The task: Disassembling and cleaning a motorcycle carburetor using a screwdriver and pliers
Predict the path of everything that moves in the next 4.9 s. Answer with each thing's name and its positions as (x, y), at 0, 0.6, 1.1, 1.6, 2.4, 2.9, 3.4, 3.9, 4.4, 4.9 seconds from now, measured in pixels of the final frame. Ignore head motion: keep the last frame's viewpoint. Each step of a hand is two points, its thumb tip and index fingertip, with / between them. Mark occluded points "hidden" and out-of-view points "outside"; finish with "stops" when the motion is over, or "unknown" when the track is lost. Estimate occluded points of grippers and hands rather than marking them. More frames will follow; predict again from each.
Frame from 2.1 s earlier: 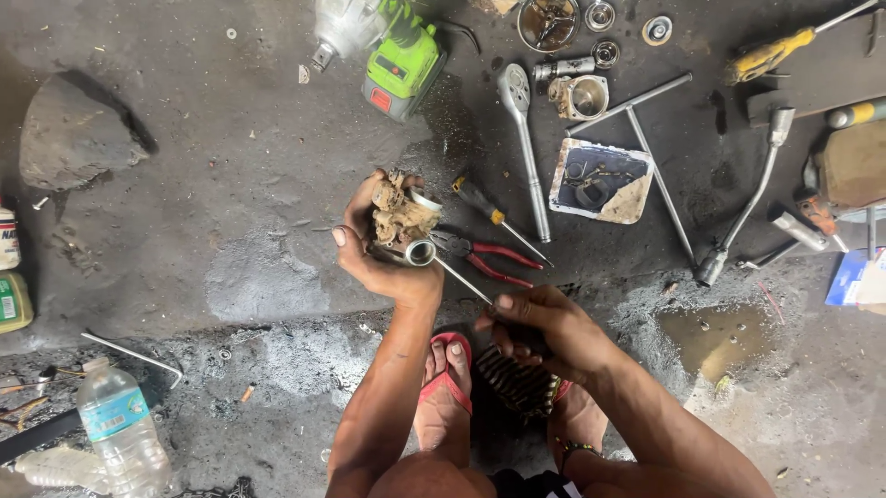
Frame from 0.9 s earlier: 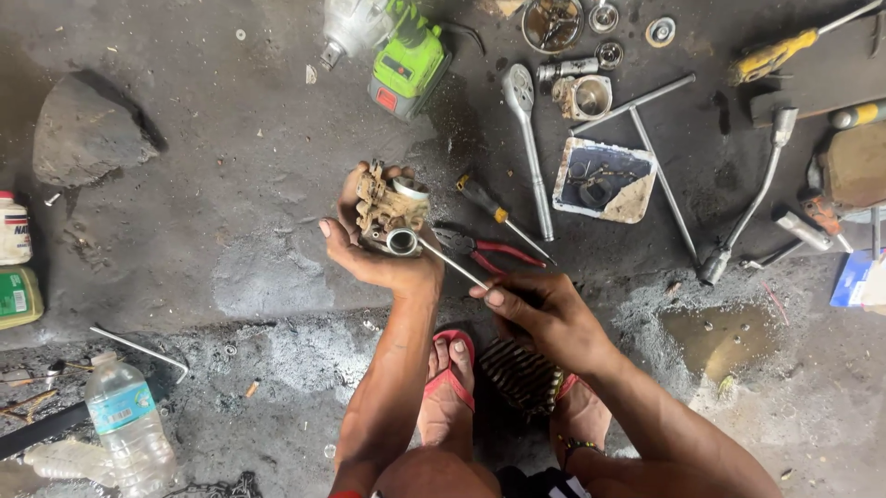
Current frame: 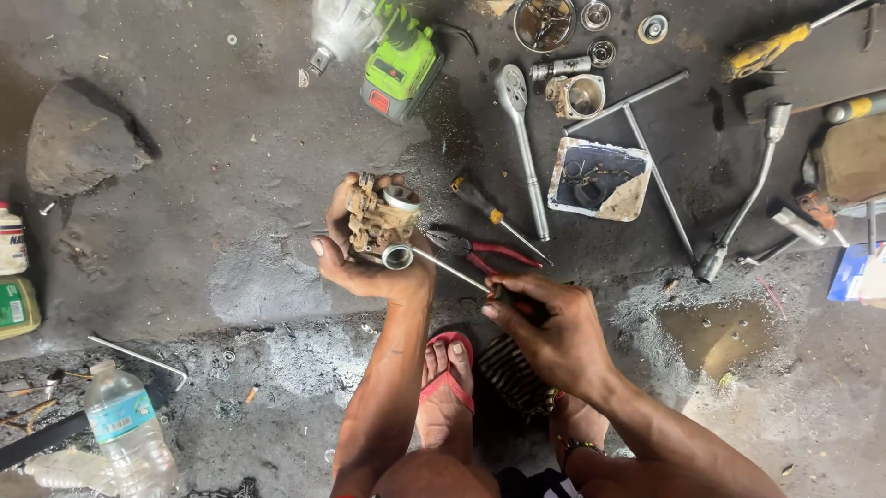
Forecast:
left hand: (320, 243)/(349, 181) (323, 239)/(349, 182) (324, 236)/(351, 178) (329, 233)/(361, 178) (322, 229)/(353, 175) (321, 231)/(353, 178) (320, 232)/(351, 178) (319, 232)/(350, 178) (323, 232)/(354, 179) (331, 245)/(370, 183)
right hand: (486, 310)/(486, 288) (489, 297)/(494, 271) (487, 293)/(499, 275) (491, 299)/(497, 278) (493, 303)/(491, 275) (493, 300)/(490, 272) (495, 300)/(492, 274) (498, 299)/(496, 274) (497, 300)/(495, 275) (500, 306)/(498, 289)

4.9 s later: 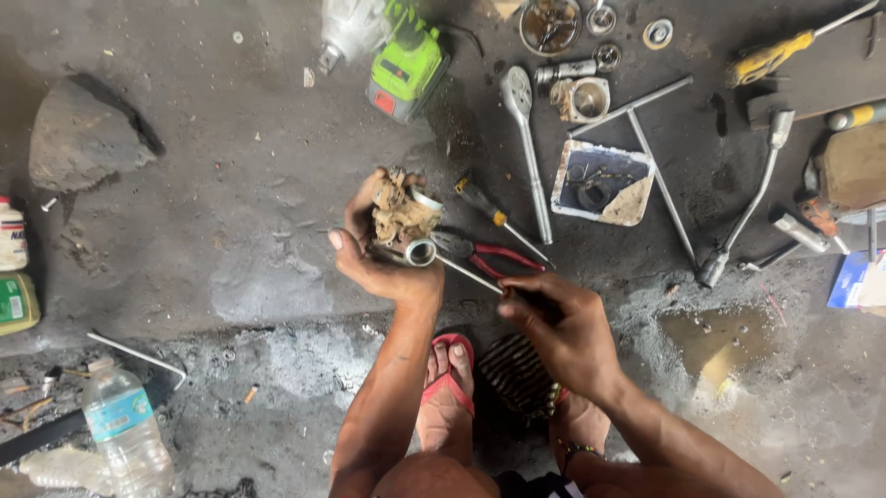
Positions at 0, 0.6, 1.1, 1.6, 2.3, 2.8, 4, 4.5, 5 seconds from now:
dirty metal carburetor body: (404, 217) (409, 211) (404, 210) (402, 212) (404, 213) (404, 212) (417, 225) (486, 252) (504, 259)
screwdriver with black and orange handle: (498, 290) (502, 281) (497, 280) (491, 283) (494, 284) (493, 285) (503, 278) (546, 264) (550, 262)
left hand: (337, 242)/(378, 182) (347, 233)/(383, 179) (344, 229)/(382, 176) (345, 231)/(381, 177) (344, 233)/(378, 183) (344, 233)/(382, 181) (358, 240)/(393, 190) (429, 264)/(470, 213) (464, 279)/(496, 227)
right hand: (505, 306)/(503, 289) (499, 303)/(513, 280) (500, 300)/(515, 278) (499, 305)/(514, 281) (508, 298)/(518, 306) (505, 305)/(503, 279) (518, 295)/(511, 287) (498, 274)/(497, 280) (501, 275)/(508, 293)

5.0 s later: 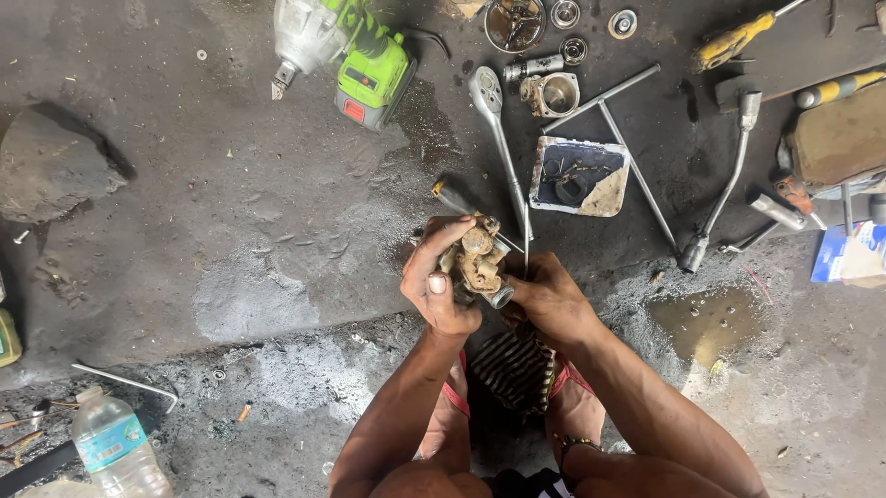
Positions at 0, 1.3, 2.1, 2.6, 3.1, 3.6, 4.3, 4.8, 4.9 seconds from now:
dirty metal carburetor body: (478, 260) (463, 249) (440, 225) (412, 223) (384, 222) (394, 220) (380, 214) (387, 187) (384, 200)
screwdriver with black and orange handle: (526, 260) (526, 262) (561, 243) (621, 160) (454, 297) (455, 297) (464, 294) (561, 206) (556, 203)
left hand: (436, 285)/(466, 229) (407, 256)/(451, 212) (400, 208)/(445, 189) (366, 199)/(404, 182) (332, 213)/(365, 176) (337, 225)/(361, 185) (332, 214)/(364, 179) (336, 200)/(385, 165) (327, 200)/(380, 160)
right hand: (477, 276)/(487, 293) (478, 286)/(490, 289) (514, 257)/(519, 251) (583, 187)/(597, 168) (461, 312)/(425, 267) (451, 302)/(417, 260) (474, 292)/(450, 265) (532, 211)/(508, 205) (530, 201)/(512, 191)

